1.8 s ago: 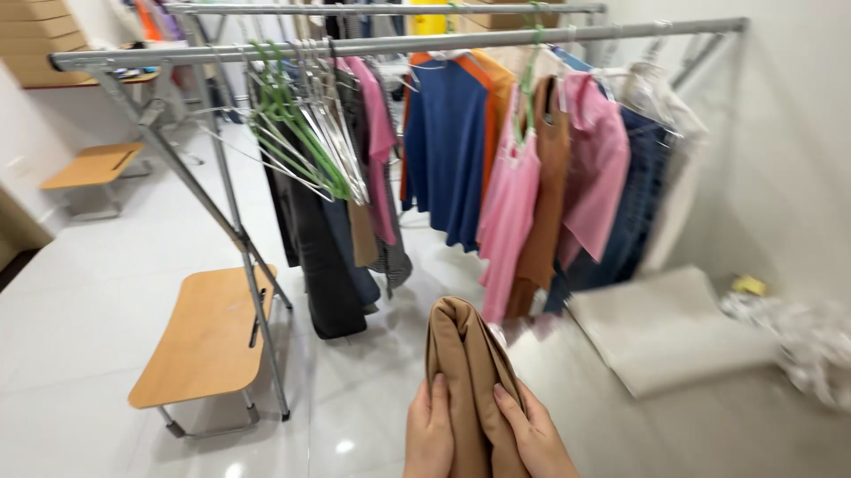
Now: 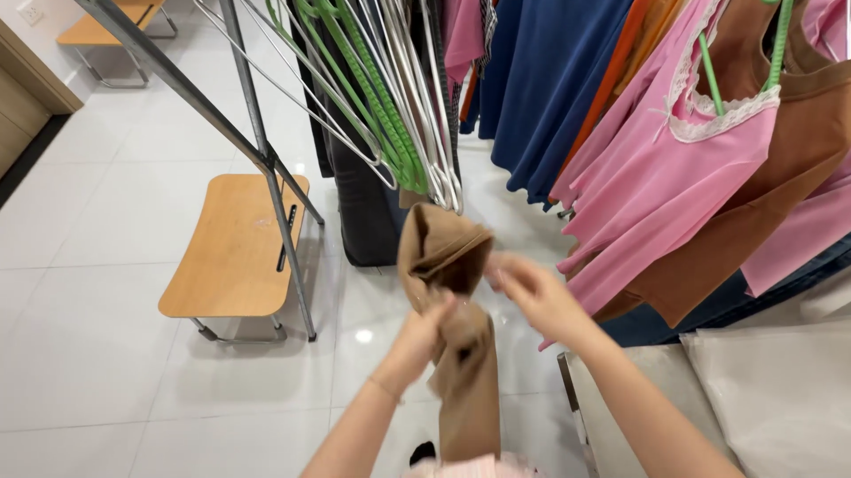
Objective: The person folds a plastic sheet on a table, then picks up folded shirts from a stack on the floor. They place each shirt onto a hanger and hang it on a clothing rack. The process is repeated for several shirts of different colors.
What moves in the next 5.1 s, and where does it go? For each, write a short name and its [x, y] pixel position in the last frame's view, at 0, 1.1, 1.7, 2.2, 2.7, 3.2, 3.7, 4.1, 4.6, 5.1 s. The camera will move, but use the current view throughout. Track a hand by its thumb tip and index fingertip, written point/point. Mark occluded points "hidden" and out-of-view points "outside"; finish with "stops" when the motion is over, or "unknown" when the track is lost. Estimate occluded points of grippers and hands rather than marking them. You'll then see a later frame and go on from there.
tan brown shirt: [455, 319] [521, 361] [476, 368] [485, 413] [491, 395] [328, 354] outside outside [328, 388] [373, 373]
black plastic hanger: hidden hidden hidden hidden hidden hidden [412, 77] [452, 37] [552, 207] [499, 278]
left hand: [451, 294]/[457, 297] [499, 333]/[496, 301] [428, 333]/[444, 312] [436, 365]/[410, 336] [402, 350]/[416, 347] [310, 339]/[305, 323] outside outside/[155, 471] [278, 362]/[278, 343] [335, 316]/[333, 298]
right hand: [502, 281]/[490, 267] [522, 298]/[514, 294] [530, 332]/[541, 336] [515, 349]/[512, 359] [509, 324]/[508, 329] [438, 92]/[433, 96] [402, 88]/[404, 81] [439, 96]/[444, 83] [548, 272]/[549, 232] unknown

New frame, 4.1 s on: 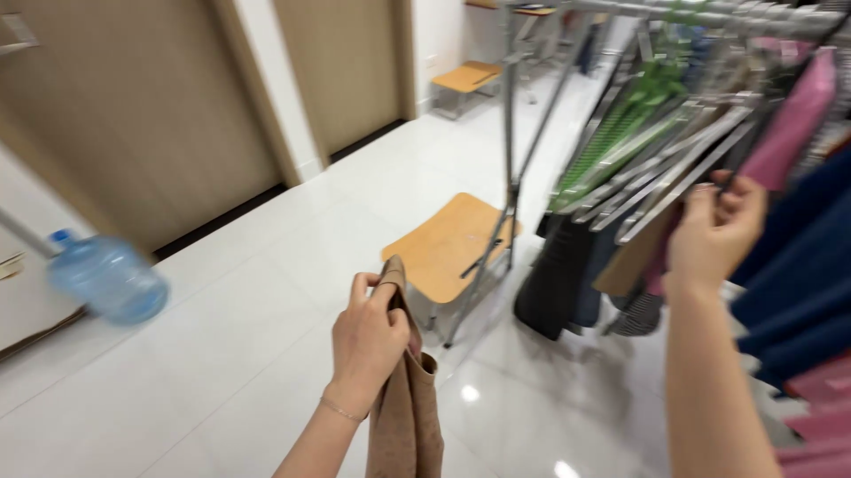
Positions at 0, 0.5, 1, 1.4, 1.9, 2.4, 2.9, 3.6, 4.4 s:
tan brown shirt: [404, 392] [486, 337] [511, 364] [549, 318] [565, 375] [513, 385] [557, 380] [625, 411] [722, 411]
black plastic hanger: [747, 149] [778, 325] [676, 359] [613, 379] [635, 418] [540, 338] [538, 323] [686, 362] outside
left hand: [387, 315]/[398, 292] [471, 296]/[477, 287] [511, 305]/[516, 294] [584, 370]/[606, 331] [584, 351]/[546, 346] [492, 305]/[472, 302] [480, 297]/[450, 295] [617, 313]/[602, 313] [588, 304]/[583, 252]
right hand: [707, 187]/[718, 179] [737, 379]/[762, 349] unknown

